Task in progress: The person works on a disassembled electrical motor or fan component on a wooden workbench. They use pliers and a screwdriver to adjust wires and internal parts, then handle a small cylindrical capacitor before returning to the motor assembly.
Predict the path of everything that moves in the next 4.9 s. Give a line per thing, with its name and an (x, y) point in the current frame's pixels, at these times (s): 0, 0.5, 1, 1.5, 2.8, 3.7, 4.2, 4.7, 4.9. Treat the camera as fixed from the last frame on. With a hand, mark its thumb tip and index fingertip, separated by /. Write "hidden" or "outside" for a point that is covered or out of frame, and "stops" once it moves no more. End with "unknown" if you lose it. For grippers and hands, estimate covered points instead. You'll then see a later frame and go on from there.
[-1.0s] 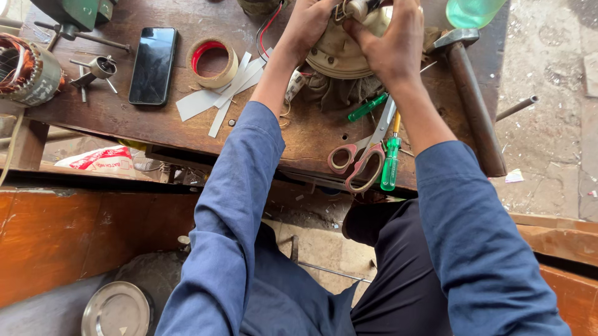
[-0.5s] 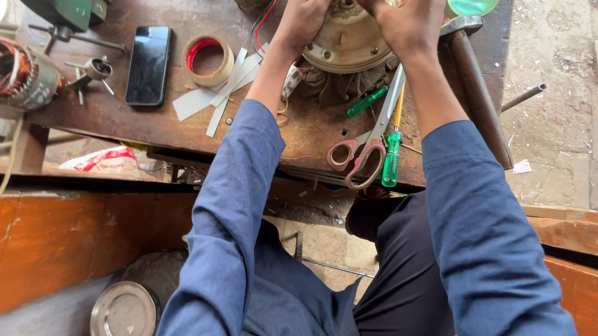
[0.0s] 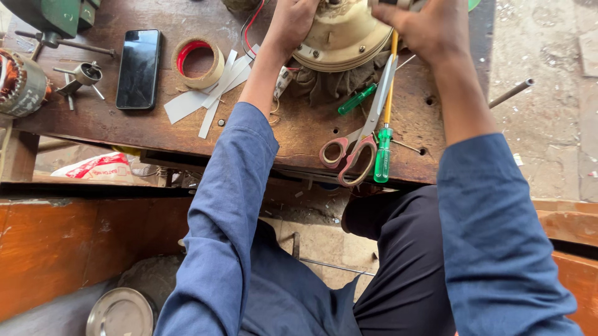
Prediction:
small black and white cylindrical capacitor with wire leads: (389, 4) (394, 51) (392, 63) (392, 54) (369, 57) (367, 58) (375, 50) stops
right hand: (375, 12)/outside (388, 62)/(401, 52) (382, 70)/(402, 63) (385, 59)/(397, 64) (363, 58)/(380, 58) (360, 58)/(375, 57) (370, 47)/(382, 44) (374, 47)/(382, 50) (372, 49)/(379, 52)

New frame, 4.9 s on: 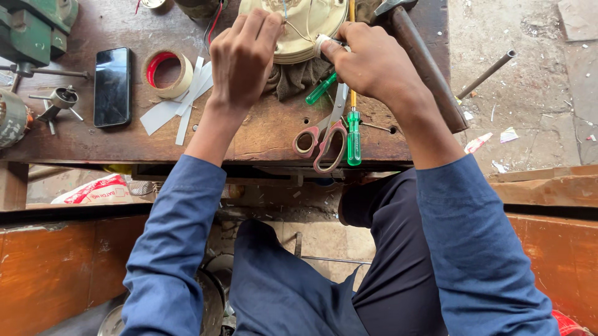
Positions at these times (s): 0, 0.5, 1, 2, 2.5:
small black and white cylindrical capacitor with wire leads: (328, 46) (327, 48) (326, 58) (330, 67) (313, 90)
left hand: (280, 26)/(276, 14) (276, 25)/(272, 24) (278, 10)/(285, 30) (293, 13)/(285, 18) (299, 33)/(297, 9)
right hand: (324, 42)/(335, 44) (323, 41)/(336, 51) (325, 47)/(331, 57) (326, 64)/(346, 71) outside/(310, 10)

